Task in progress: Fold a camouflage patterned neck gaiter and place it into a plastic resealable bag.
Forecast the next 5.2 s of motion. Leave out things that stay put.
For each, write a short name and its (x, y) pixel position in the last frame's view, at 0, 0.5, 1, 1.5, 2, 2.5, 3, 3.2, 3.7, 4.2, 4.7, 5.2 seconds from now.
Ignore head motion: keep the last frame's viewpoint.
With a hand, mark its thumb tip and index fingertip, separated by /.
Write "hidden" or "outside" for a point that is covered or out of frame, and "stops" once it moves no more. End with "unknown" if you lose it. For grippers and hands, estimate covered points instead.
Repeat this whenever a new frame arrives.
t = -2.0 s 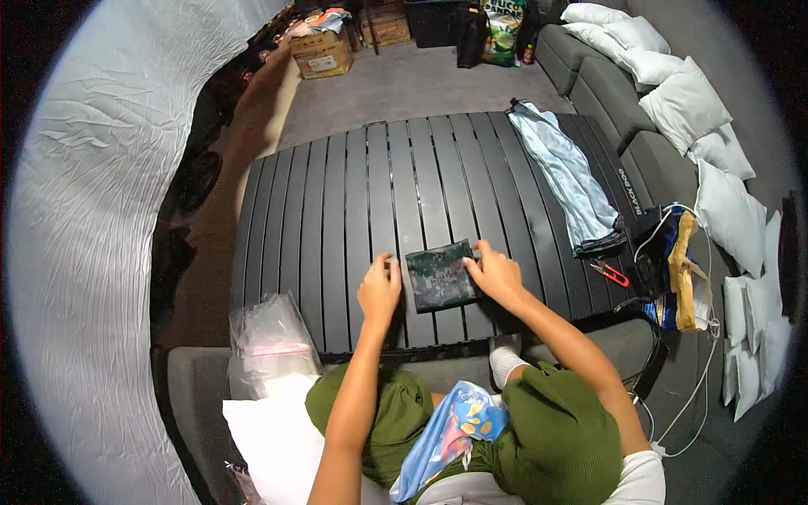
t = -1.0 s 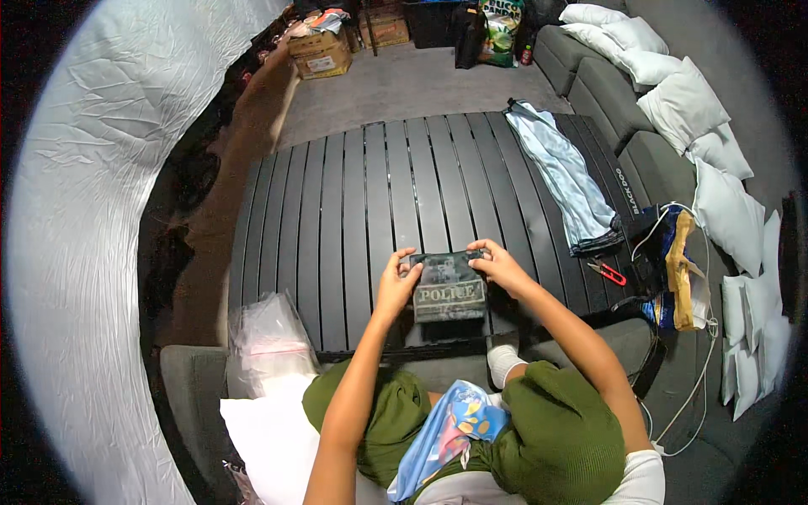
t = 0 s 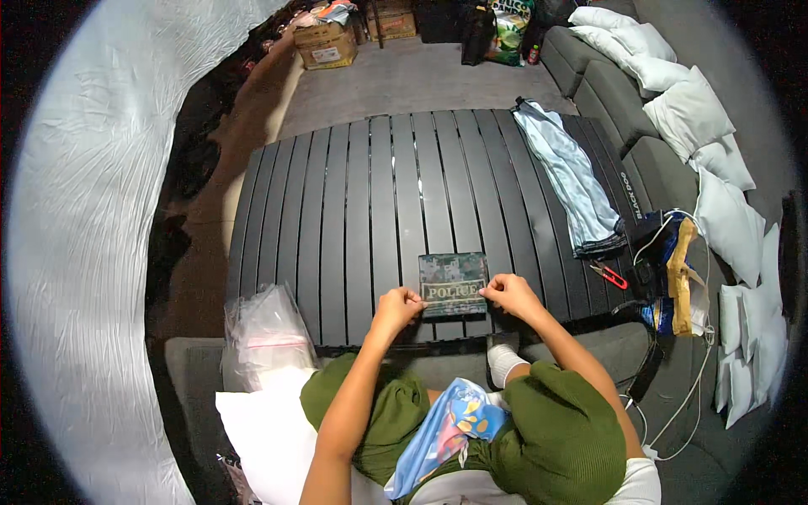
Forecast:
camouflage neck gaiter: (452, 284) (451, 284) (451, 284) (451, 284) (451, 284) (494, 287) stops
clear plastic resealable bag: hidden hidden (278, 335) (272, 340) (318, 287) (421, 299) (448, 300) (460, 298) (476, 290) (429, 332) (452, 281) (445, 275)
left hand: (425, 305)/(416, 301) (340, 277)/(329, 270) (263, 340)/(254, 327) (246, 329)/(241, 329) (295, 249)/(298, 245) (411, 263)/(422, 264) (432, 270)/(431, 281) (437, 271)/(430, 278) (416, 255)/(426, 275) (411, 250)/(431, 264) (459, 319)/(437, 259) (462, 310)/(480, 290)
right hand: (481, 292)/(494, 297) (474, 302)/(475, 283) (465, 327)/(452, 299) (463, 334)/(451, 308) (449, 326)/(436, 300) (525, 269)/(520, 259) (439, 308)/(430, 292) (437, 297)/(435, 291) (468, 286)/(466, 290) (453, 334)/(427, 328) (457, 304)/(443, 285) (447, 307)/(438, 278)

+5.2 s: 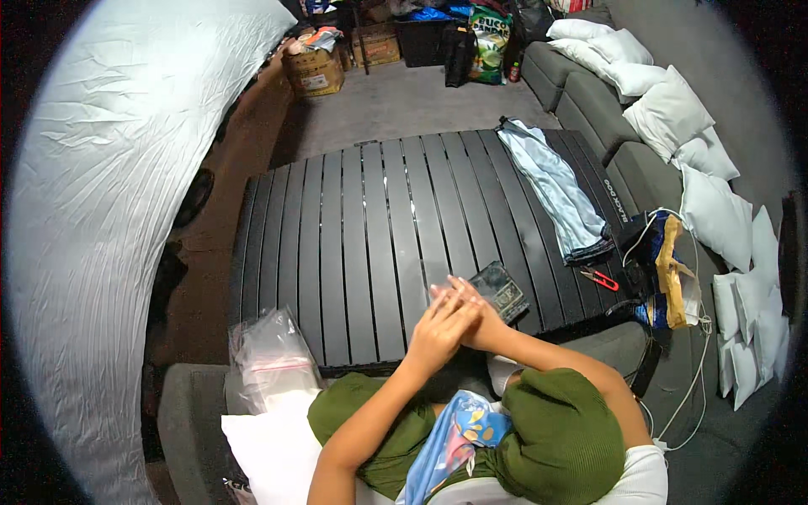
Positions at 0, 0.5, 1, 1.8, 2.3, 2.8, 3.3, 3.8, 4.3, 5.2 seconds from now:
camouflage neck gaiter: (495, 294) (495, 294) (495, 294) (488, 300) (476, 293) (481, 295) (460, 322) (477, 295) (494, 278) (477, 269)
clear plastic resealable bag: (442, 290) (439, 292) (428, 282) (395, 246) (410, 244) (409, 246) (431, 262) (460, 267) (478, 253) (469, 242)
left hand: (461, 323)/(477, 302) (474, 343)/(482, 331) (432, 313)/(443, 291) (372, 276)/(357, 264) (386, 271)/(369, 247) (393, 273)/(370, 243) (396, 277)/(401, 247) (436, 293)/(448, 267) (461, 311)/(482, 287) (470, 322)/(490, 284)
right hand: (446, 322)/(435, 294) (443, 319)/(434, 281) (449, 326)/(435, 303) (505, 305)/(506, 312) (496, 300)/(495, 304) (494, 295)/(488, 290) (478, 320)/(465, 323) (495, 284)/(472, 287) (517, 274)/(490, 272) (508, 281)/(486, 276)

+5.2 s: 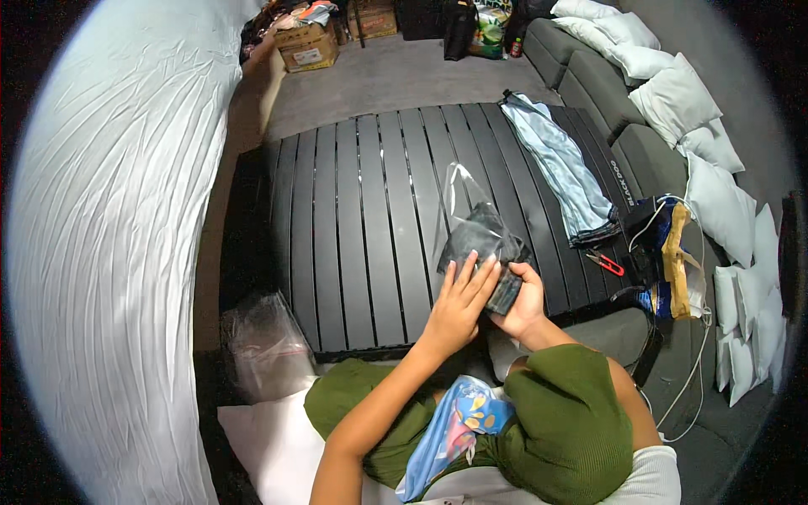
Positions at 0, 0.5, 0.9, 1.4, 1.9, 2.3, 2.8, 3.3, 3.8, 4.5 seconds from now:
camouflage neck gaiter: (485, 252) (478, 248) (646, 399) outside (623, 482) (502, 397) (303, 421) (220, 380) (202, 480) (180, 503)
clear plastic resealable bag: (473, 221) (454, 219) (623, 430) outside outside (397, 494) (267, 439) (188, 425) (190, 495) (184, 502)
left hand: (473, 306)/(496, 267) (522, 336)/(534, 275) (627, 469)/(690, 442) unknown
right hand: (513, 264)/(491, 258) (528, 273)/(503, 261) (674, 387)/(669, 404) outside (467, 468)/(441, 468) (482, 424)/(456, 419) (366, 452)/(336, 450) (315, 448)/(284, 416) outside/(206, 489) outside

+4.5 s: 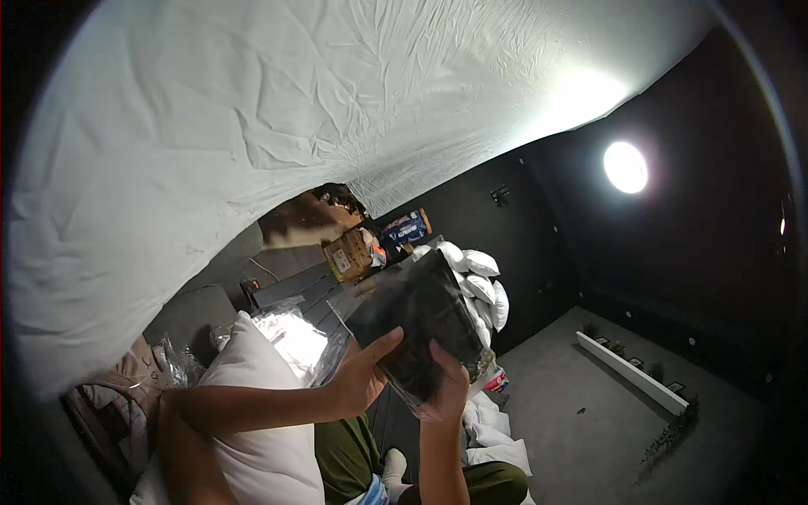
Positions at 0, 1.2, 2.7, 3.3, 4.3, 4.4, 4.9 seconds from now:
camouflage neck gaiter: (417, 323) (434, 325) (417, 314) (418, 306) (363, 368) (339, 361) (303, 353)
clear plastic resealable bag: (412, 326) (427, 328) (417, 319) (418, 311) (362, 371) (338, 365) (303, 357)
left hand: (395, 335)/(403, 318) (406, 332)/(400, 284) (413, 336)/(414, 309) (418, 336)/(417, 300) (353, 371)/(355, 373) (334, 364)/(334, 365) (292, 354)/(293, 358)
right hand: (439, 347)/(431, 318) (443, 355)/(433, 326) (464, 343)/(442, 322) (451, 324)/(438, 301) (421, 433)/(417, 430) (408, 436)/(404, 434) (441, 399)/(438, 397)

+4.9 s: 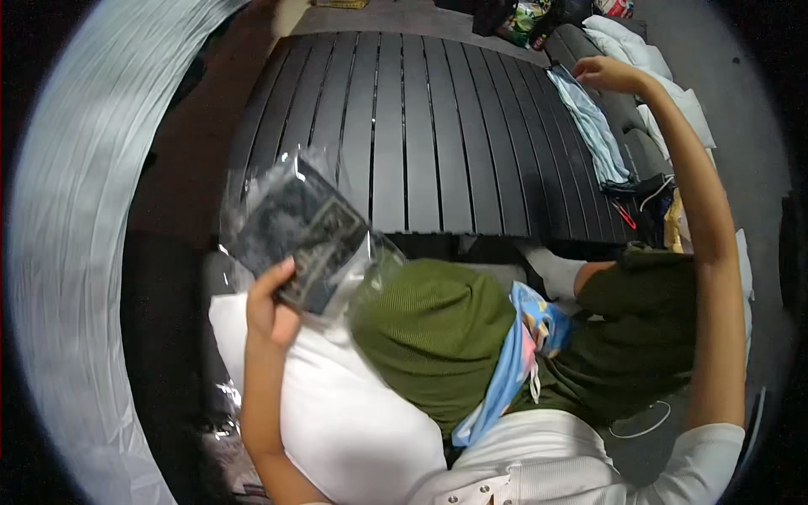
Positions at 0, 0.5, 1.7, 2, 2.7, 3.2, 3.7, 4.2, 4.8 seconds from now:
camouflage neck gaiter: (299, 236) (319, 250) (520, 178) (555, 160) (521, 199) (523, 200) (523, 204) (531, 198) (523, 203)
clear plastic resealable bag: (306, 239) (324, 256) (519, 179) (555, 158) (520, 193) (522, 195) (522, 198) (531, 196) (522, 197)
left hand: (285, 268)/(298, 254) (311, 271)/(323, 236) (512, 220)/(519, 186) (531, 156)/(528, 146) (498, 169)/(492, 171) (496, 169)/(490, 167) (491, 165)/(490, 170) (505, 169)/(501, 166) (493, 168)/(487, 167)
right hand: (574, 85)/(568, 80) (591, 217)/(564, 214) (547, 215)/(544, 182) (578, 166)/(571, 153) (538, 159)/(533, 155) (510, 162)/(503, 160) (519, 155)/(514, 159) (521, 160)/(518, 152) (555, 150)/(551, 152)

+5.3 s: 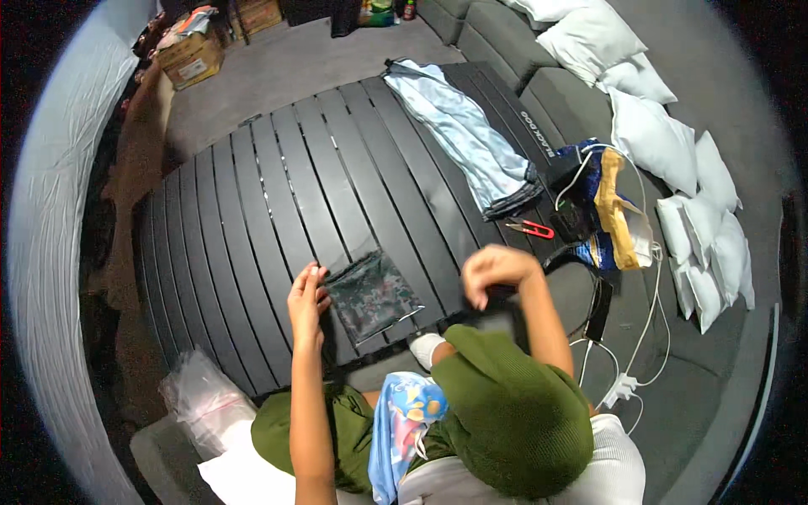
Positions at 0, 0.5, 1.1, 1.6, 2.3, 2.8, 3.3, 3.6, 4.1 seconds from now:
left hand: (313, 270)/(315, 264) (323, 277)/(313, 266) (335, 281)/(310, 262) (319, 277)/(303, 267) (318, 264)/(322, 263) (317, 267)/(321, 265) (322, 277)/(320, 275) (322, 282)/(322, 278) (319, 294)/(323, 280)
right hand: (474, 283)/(476, 290) (464, 335)/(466, 330) (487, 323)/(484, 314) (415, 254)/(411, 244) (379, 225)/(379, 229) (384, 227)/(385, 230) (389, 237)/(392, 238) (393, 243)/(393, 243) (399, 254)/(393, 246)

